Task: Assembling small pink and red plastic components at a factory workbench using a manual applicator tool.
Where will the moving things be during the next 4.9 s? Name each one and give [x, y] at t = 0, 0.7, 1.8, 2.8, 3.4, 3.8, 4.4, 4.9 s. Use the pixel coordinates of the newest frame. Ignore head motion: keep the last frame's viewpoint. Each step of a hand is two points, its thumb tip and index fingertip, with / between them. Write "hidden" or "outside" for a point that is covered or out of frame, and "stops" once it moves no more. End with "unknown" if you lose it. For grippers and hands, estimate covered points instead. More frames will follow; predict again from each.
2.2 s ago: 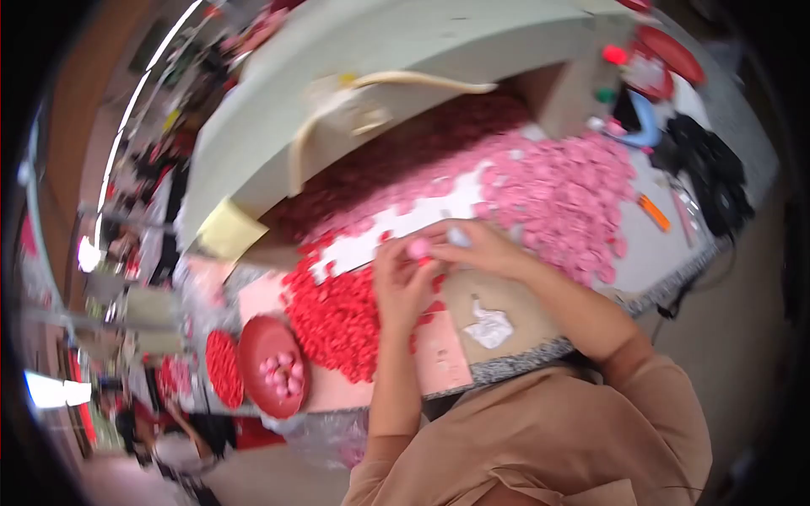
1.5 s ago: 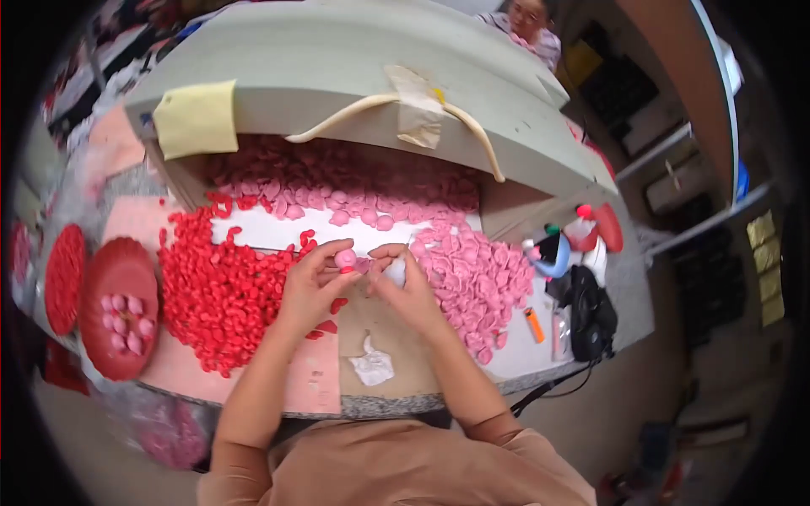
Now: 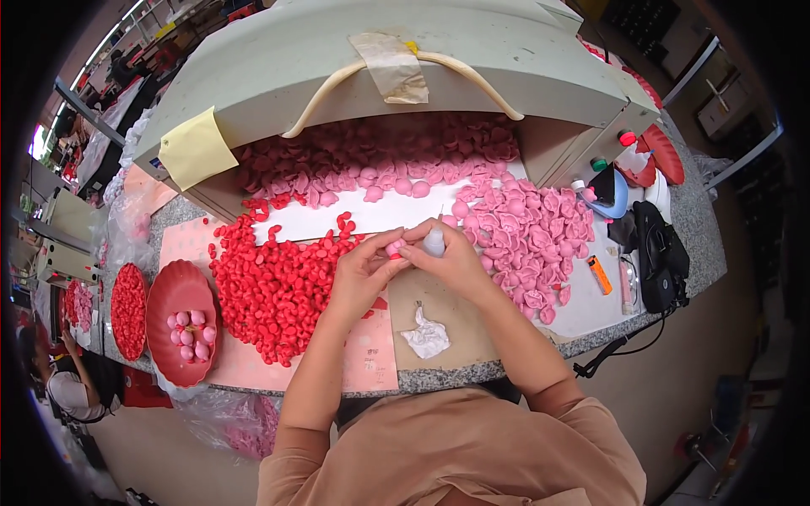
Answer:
small translucent glue bottle with needle tip: [433, 242] [433, 238] [427, 238] [426, 237] [430, 237] [433, 238] [438, 236] [446, 232]
pink plastic bud with red base: [395, 249] [397, 250] [394, 251] [391, 245] [392, 243] [396, 245] [388, 239] [380, 233]
left hand: [403, 262]/[401, 234] [406, 264]/[402, 233] [401, 264]/[397, 229] [393, 260]/[388, 228] [397, 256]/[389, 222] [402, 260]/[394, 228] [395, 250]/[389, 221] [382, 240]/[382, 215]
right hand: [405, 249]/[407, 243] [406, 247]/[407, 242] [403, 244]/[407, 239] [399, 244]/[401, 236] [404, 243]/[401, 236] [405, 247]/[403, 237] [425, 225]/[415, 221] [428, 234]/[437, 221]

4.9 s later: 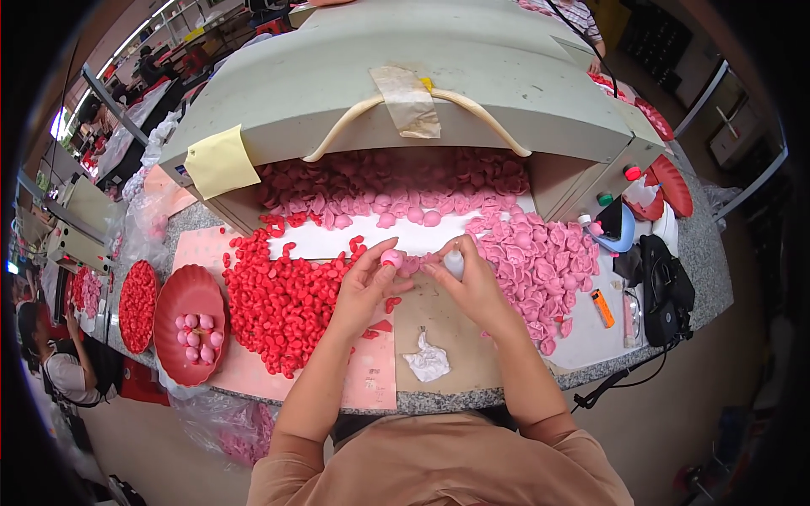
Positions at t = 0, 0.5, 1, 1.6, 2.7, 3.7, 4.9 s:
small translucent glue bottle with needle tip: [453, 262] [449, 257] [463, 248] [454, 254] [449, 256] [447, 259] [437, 263]
left hand: [391, 267]/[393, 242] [374, 258]/[389, 241] [379, 259]/[395, 248] [380, 258]/[397, 259] [382, 259]/[397, 259] [380, 259]/[396, 260] [388, 261]/[397, 249]
right hand: [435, 263]/[445, 251] [435, 271]/[441, 247] [450, 250]/[459, 247] [442, 253]/[447, 251] [432, 259]/[443, 259] [428, 263]/[441, 260] [418, 265]/[417, 259]

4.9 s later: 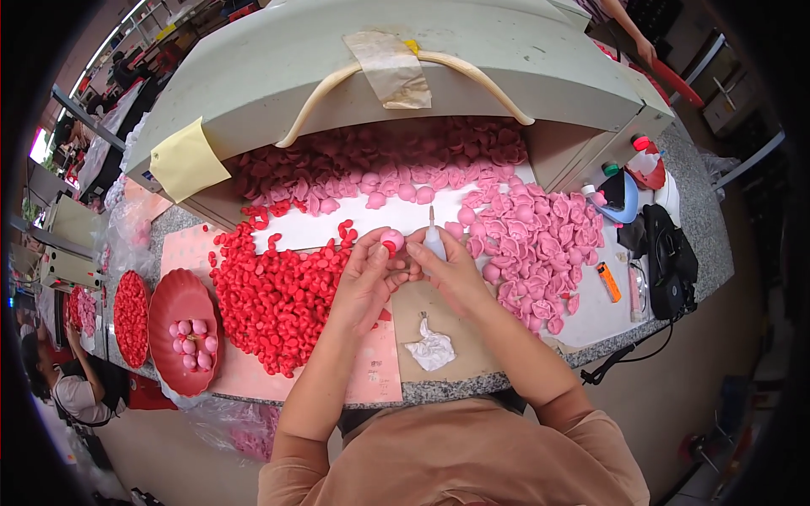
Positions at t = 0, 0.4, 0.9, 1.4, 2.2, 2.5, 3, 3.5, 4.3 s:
small translucent glue bottle with needle tip: [434, 245] [436, 245] [433, 249] [434, 249] [435, 249] [435, 250] [434, 249] [437, 251] [450, 238]
pink plastic bud with red base: [391, 242] [397, 249] [398, 257] [400, 259] [400, 259] [400, 260] [400, 258] [402, 259] [415, 250]
left hand: [380, 248]/[390, 233] [383, 255]/[389, 236] [386, 259]/[393, 247] [389, 264]/[394, 251] [388, 264]/[394, 249] [388, 264]/[394, 249] [387, 262]/[393, 249] [391, 263]/[396, 250] [404, 254]/[411, 247]

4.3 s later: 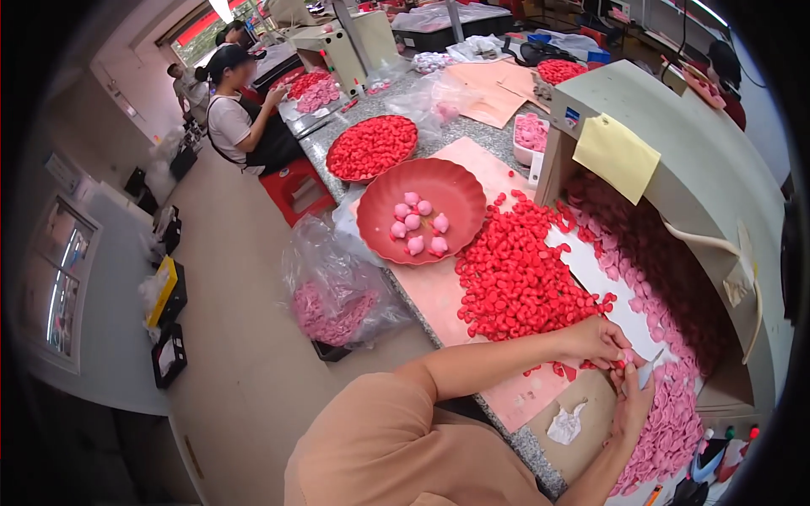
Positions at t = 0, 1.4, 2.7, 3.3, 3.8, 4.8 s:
pink plastic bud with red base: [624, 358] [632, 370] [598, 348] [596, 349] [602, 342] [602, 341]
left hand: [623, 354]/[626, 354] [632, 360]/[634, 362] [612, 353]/[622, 343] [609, 355]/[620, 344] [615, 359]/[631, 337] [616, 360]/[635, 332]

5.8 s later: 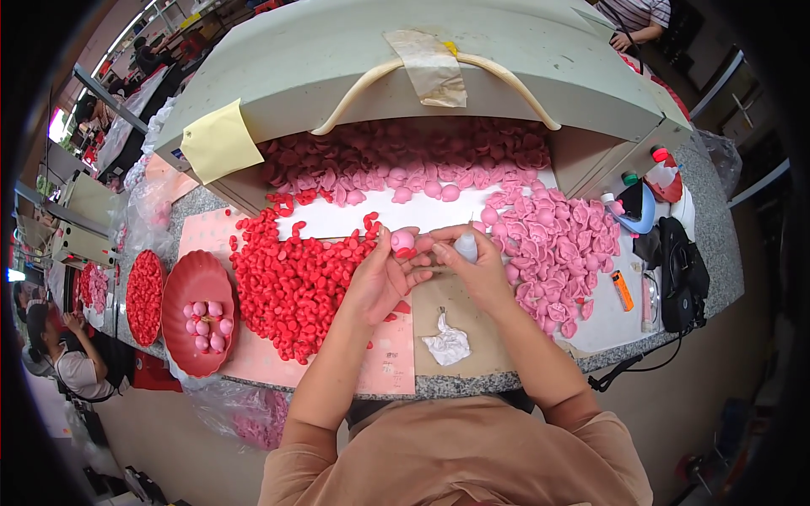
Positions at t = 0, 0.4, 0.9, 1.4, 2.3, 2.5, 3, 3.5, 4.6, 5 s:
small translucent glue bottle with needle tip: [479, 242] [490, 239] [494, 231] [501, 226] [463, 254] [426, 287] [453, 261] [456, 244] [453, 257] [458, 252]
pink plastic bud with red base: [402, 243] [334, 210] [181, 326] stops
pink plastic petal piece: hidden hidden hidden hidden [340, 219] [326, 216] [413, 254] [410, 238] [408, 246] [422, 243]
small red plastic cap: [409, 287] [409, 287] [409, 287] [409, 287] [409, 287] [406, 286] [428, 254] [426, 239] [420, 248] [431, 246]
left hand: [379, 229]/[416, 233] [283, 230]/[315, 211] [258, 230]/[281, 205] [377, 238]/[377, 224] [351, 224]/[342, 198] [328, 221]/[323, 195] [414, 251]/[416, 255] [407, 243]/[416, 238] [408, 249]/[404, 244] [417, 250]/[419, 237]

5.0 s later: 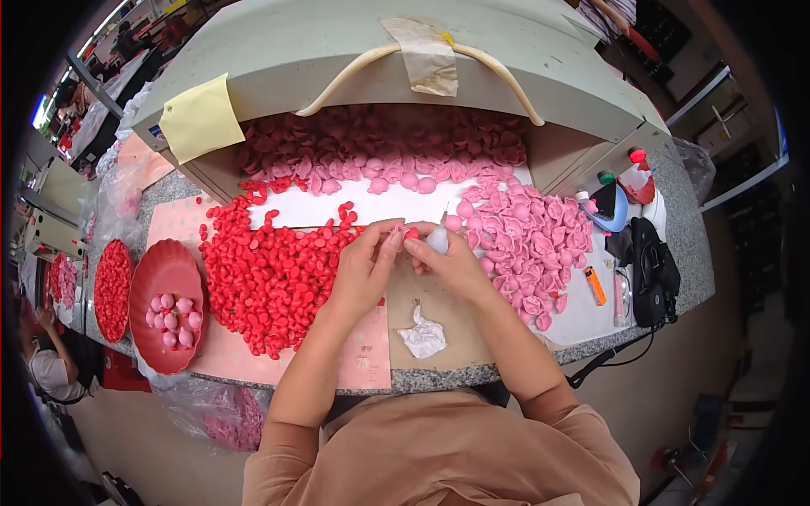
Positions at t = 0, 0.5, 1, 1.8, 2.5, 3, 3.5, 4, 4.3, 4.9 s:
small translucent glue bottle with needle tip: [437, 242] [436, 245] [435, 247] [436, 245] [431, 244] [432, 240] [422, 251] [452, 217] [467, 221] [457, 227]
pink plastic petal piece: [401, 231] [403, 236] [406, 238] [408, 238] [403, 240] [397, 235] [388, 220] [381, 223] [395, 231] [400, 231]
small red plastic cap: [411, 234] [411, 237] [414, 238] [416, 239] [412, 242] [404, 239] [383, 229] [370, 222] [384, 226] [389, 231]
left hand: [397, 238]/[399, 225] [396, 238]/[402, 229] [400, 240]/[411, 237] [400, 240]/[415, 235] [394, 237]/[409, 233] [387, 229]/[400, 221] [389, 234]/[381, 199] [356, 217]/[380, 202] [372, 220]/[394, 211] [380, 223]/[401, 218]
right hand: [410, 243]/[402, 235] [410, 245]/[402, 238] [410, 247]/[400, 243] [410, 247]/[402, 243] [409, 243]/[403, 241] [408, 241]/[400, 243] [406, 239]/[393, 242] [446, 221]/[451, 213] [457, 220]/[463, 217] [443, 226]/[455, 224]

